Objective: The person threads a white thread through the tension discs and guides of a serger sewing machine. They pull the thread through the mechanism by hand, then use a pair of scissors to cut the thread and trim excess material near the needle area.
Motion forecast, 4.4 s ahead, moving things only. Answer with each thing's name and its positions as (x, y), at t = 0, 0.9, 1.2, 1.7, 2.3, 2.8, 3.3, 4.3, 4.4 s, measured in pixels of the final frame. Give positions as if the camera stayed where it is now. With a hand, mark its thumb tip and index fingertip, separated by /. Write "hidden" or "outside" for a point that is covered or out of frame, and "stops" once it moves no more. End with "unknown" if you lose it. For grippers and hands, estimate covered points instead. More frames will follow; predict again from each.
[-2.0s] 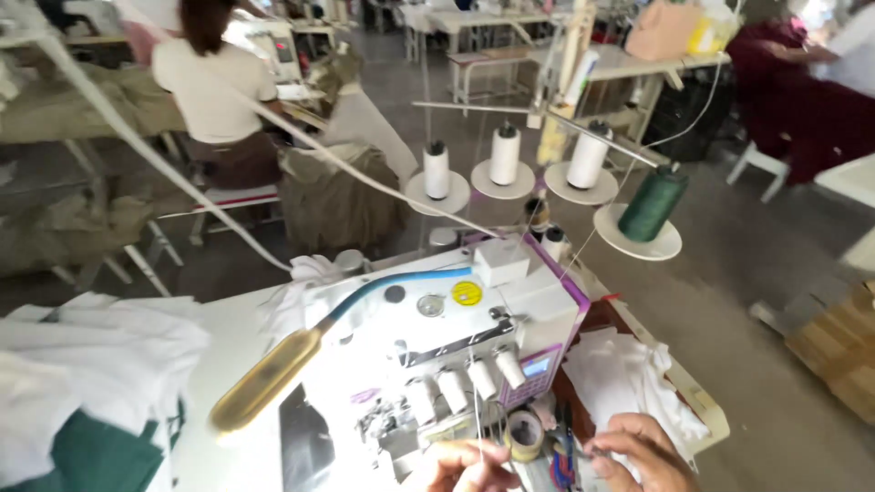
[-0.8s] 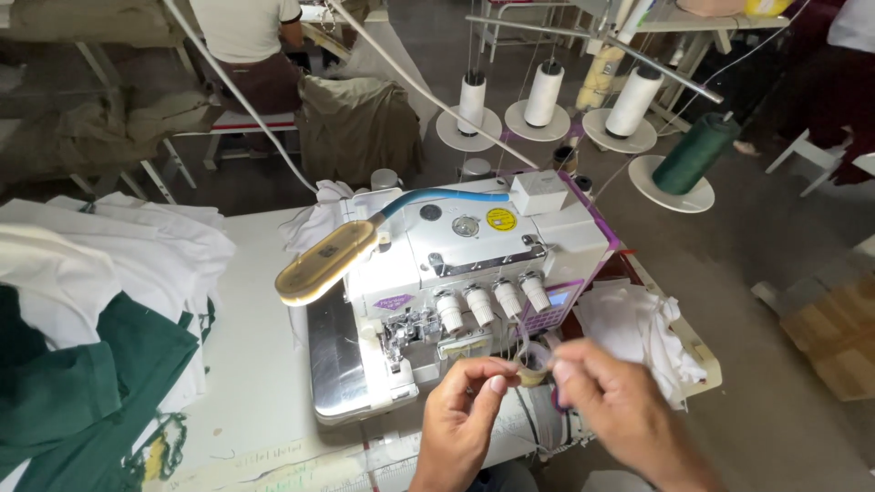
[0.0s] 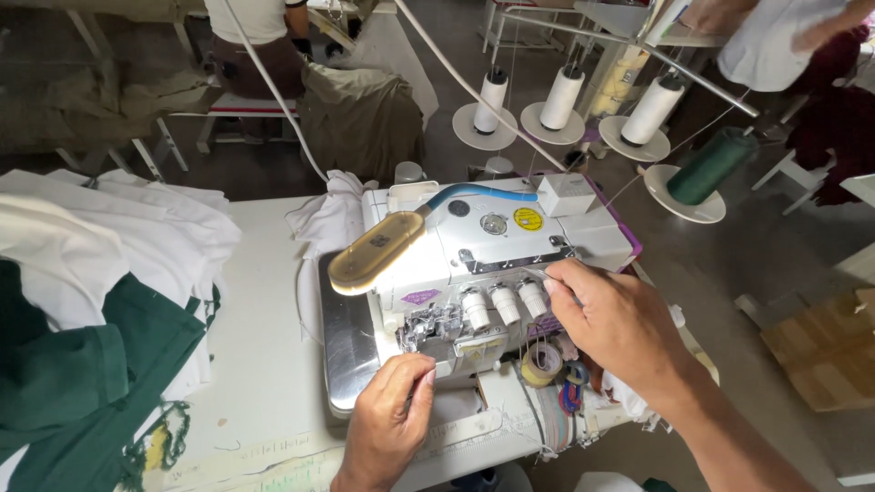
metal tweezers: (547, 277) (541, 284) (563, 301) (568, 363) hidden hidden hidden hidden hidden
white thread: (485, 321) (480, 326) (480, 325) (527, 342) (545, 356) (565, 319) (572, 312) (544, 309) (540, 308)
left hand: (429, 375)/(434, 370) (425, 378)/(431, 371) (425, 378)/(431, 372) (453, 404)/(461, 393) (558, 400)/(560, 401) (548, 408)/(552, 373) (557, 310)/(568, 312) (538, 280)/(525, 288) (538, 282)/(524, 292)
right hand: (560, 290)/(556, 283) (555, 293)/(555, 289) (558, 310)/(561, 296) (568, 373)/(567, 375) (578, 374)/(563, 341) (587, 351)/(586, 366) (570, 328)/(573, 339) (538, 297)/(539, 310) (533, 304)/(534, 316)

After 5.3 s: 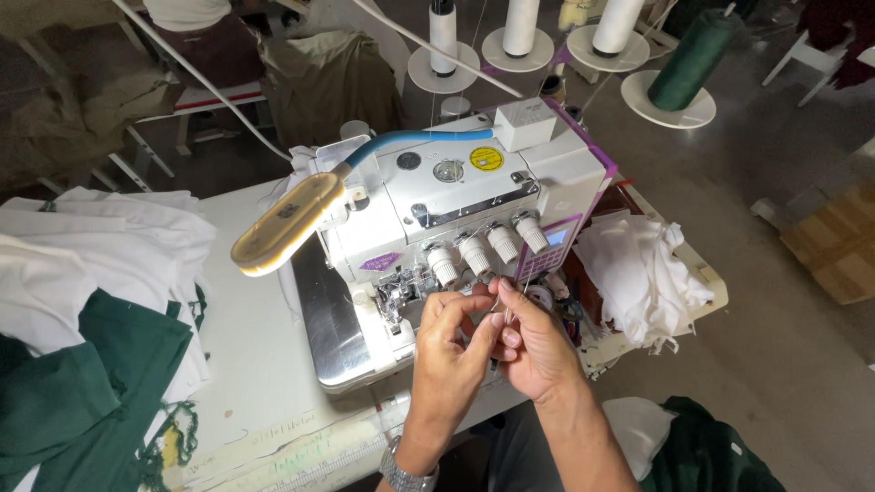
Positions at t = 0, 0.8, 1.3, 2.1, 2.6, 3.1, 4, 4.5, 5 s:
metal tweezers: (509, 314) (522, 312) (517, 300) (509, 302) (503, 298) stops
white thread: (498, 298) (488, 291) (492, 290) (473, 299) stops
left hand: (495, 318)/(492, 307) (484, 307)/(488, 312) (484, 308)/(487, 312) (422, 332)/(426, 339) stops
right hand: (504, 285)/(496, 287) (523, 321)/(508, 313) (524, 310)/(515, 312) (513, 282)/(521, 290) (507, 276)/(513, 282) (504, 273)/(507, 276) stops

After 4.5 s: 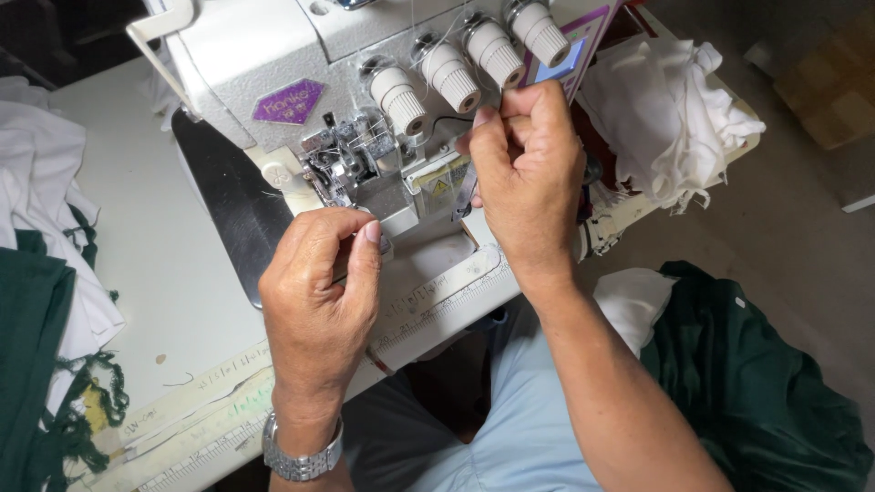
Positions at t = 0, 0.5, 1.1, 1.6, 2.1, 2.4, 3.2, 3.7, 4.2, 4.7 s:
metal tweezers: (477, 156) (474, 158) (476, 163) (472, 159) (466, 159) (465, 160) (461, 160) (473, 169) (494, 172) (496, 153)
white thread: (435, 167) (432, 165) (432, 168) (428, 168) (423, 168) (422, 169) (421, 170) (428, 171) (468, 162) (484, 99)
left hand: (365, 225)/(374, 238) (366, 226)/(373, 237) (363, 227)/(370, 238) (361, 229)/(369, 239) (359, 229)/(366, 240) (358, 230)/(366, 241) (358, 231)/(367, 243) (359, 231)/(367, 242) (425, 247)/(428, 235) (489, 159)/(477, 85)
right hand: (487, 113)/(496, 121) (483, 112)/(491, 115) (483, 121)/(494, 131) (480, 113)/(490, 123) (476, 110)/(485, 117) (475, 110)/(485, 116) (464, 114)/(474, 120) (478, 121)/(489, 133) (503, 141)/(512, 148) (501, 135)/(512, 147)

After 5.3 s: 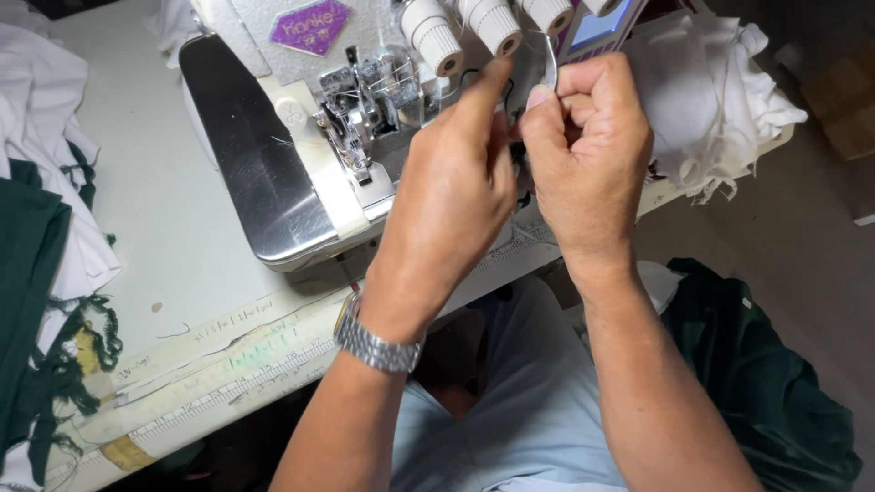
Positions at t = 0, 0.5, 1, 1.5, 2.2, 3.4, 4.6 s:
metal tweezers: (543, 107) (558, 119) (535, 112) (530, 115) (519, 111) (563, 163) (535, 107)
white thread: (522, 55) (542, 58) (515, 65) (446, 112) (437, 117) (525, 79) (469, 90)
left hand: (497, 134)/(510, 59) (522, 40)/(522, 78) (495, 84)/(501, 69) (357, 183)/(365, 167) (340, 190)/(349, 177) (530, 110)/(521, 67) (386, 154)/(393, 154)
right hand: (544, 92)/(556, 102) (563, 85)/(575, 99) (541, 81)/(558, 92) (536, 81)/(550, 91) (526, 70)/(540, 82) (558, 139)/(567, 148) (544, 64)/(552, 73)

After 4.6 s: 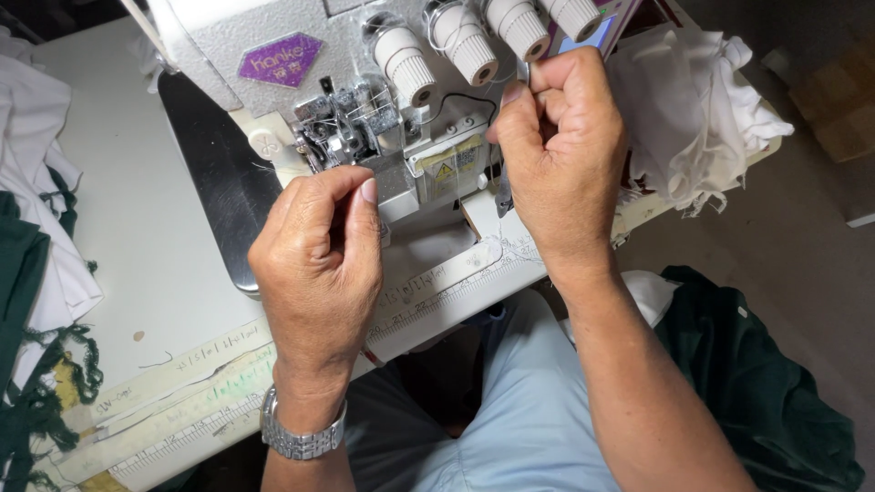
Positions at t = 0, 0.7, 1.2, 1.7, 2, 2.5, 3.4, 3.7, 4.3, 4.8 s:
metal tweezers: (513, 134) (510, 133) (508, 134) (513, 137) (511, 134) (506, 132) (501, 127) (499, 127) (504, 159) (558, 113)
white thread: (444, 119) (443, 119) (442, 121) (443, 120) (443, 120) (440, 121) (439, 120) (438, 119) (430, 134) (434, 137)
right hand: (520, 91)/(528, 100) (516, 90)/(527, 100) (515, 89)/(526, 101) (519, 100)/(530, 110) (518, 96)/(530, 104) (512, 96)/(523, 103) (505, 88)/(513, 97) (500, 89)/(514, 93) (498, 125)/(492, 134) (541, 121)/(547, 81)

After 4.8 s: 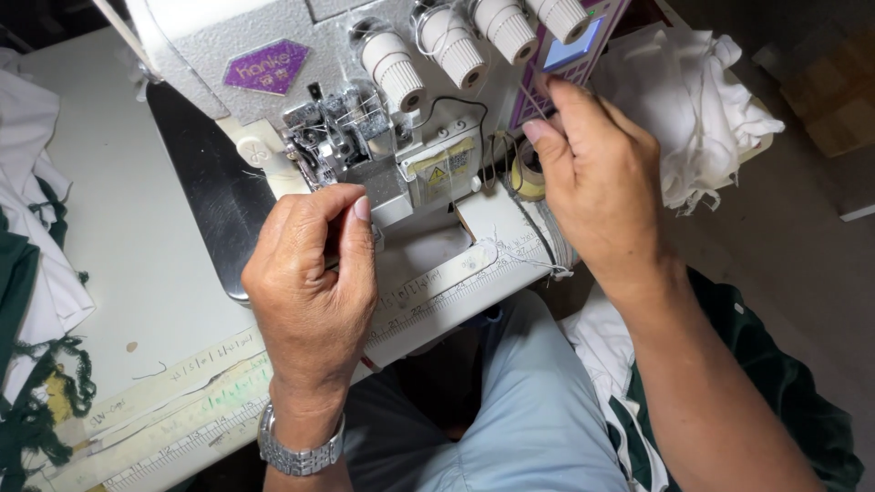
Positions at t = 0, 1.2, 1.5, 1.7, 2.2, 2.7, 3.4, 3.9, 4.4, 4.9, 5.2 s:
metal tweezers: (550, 116) (530, 117) (540, 147) (528, 170) (523, 218) (510, 221) (537, 200) (566, 204) (539, 225) (505, 255) (524, 284)
white thread: (424, 144) (425, 140) (483, 162) (492, 158) (492, 160) (488, 183) (505, 152) (517, 164) (499, 188) (481, 215) (473, 213)
serger front cover with yellow warning label: (440, 174) (440, 174) (440, 174) (440, 174) (440, 174) (440, 174) (438, 165) (454, 223) (432, 249) stops
left hand: (355, 201)/(364, 202) (353, 205)/(361, 203) (441, 242)/(430, 210) (527, 234)/(493, 166) (479, 201)/(477, 182) (486, 249)/(491, 268) (463, 227)/(389, 163) (492, 305)/(445, 247) (460, 330)/(452, 297) (458, 285)/(468, 290) (422, 270)/(426, 282)
right hand: (532, 124)/(537, 84) (530, 113)/(538, 129) (539, 146)/(542, 153) (528, 174)/(529, 173) (512, 219)/(514, 226) (482, 231)/(476, 218) (508, 198)/(510, 208) (533, 203)/(534, 210) (508, 237)/(514, 238) (479, 249)/(476, 254) (521, 250)/(486, 247)

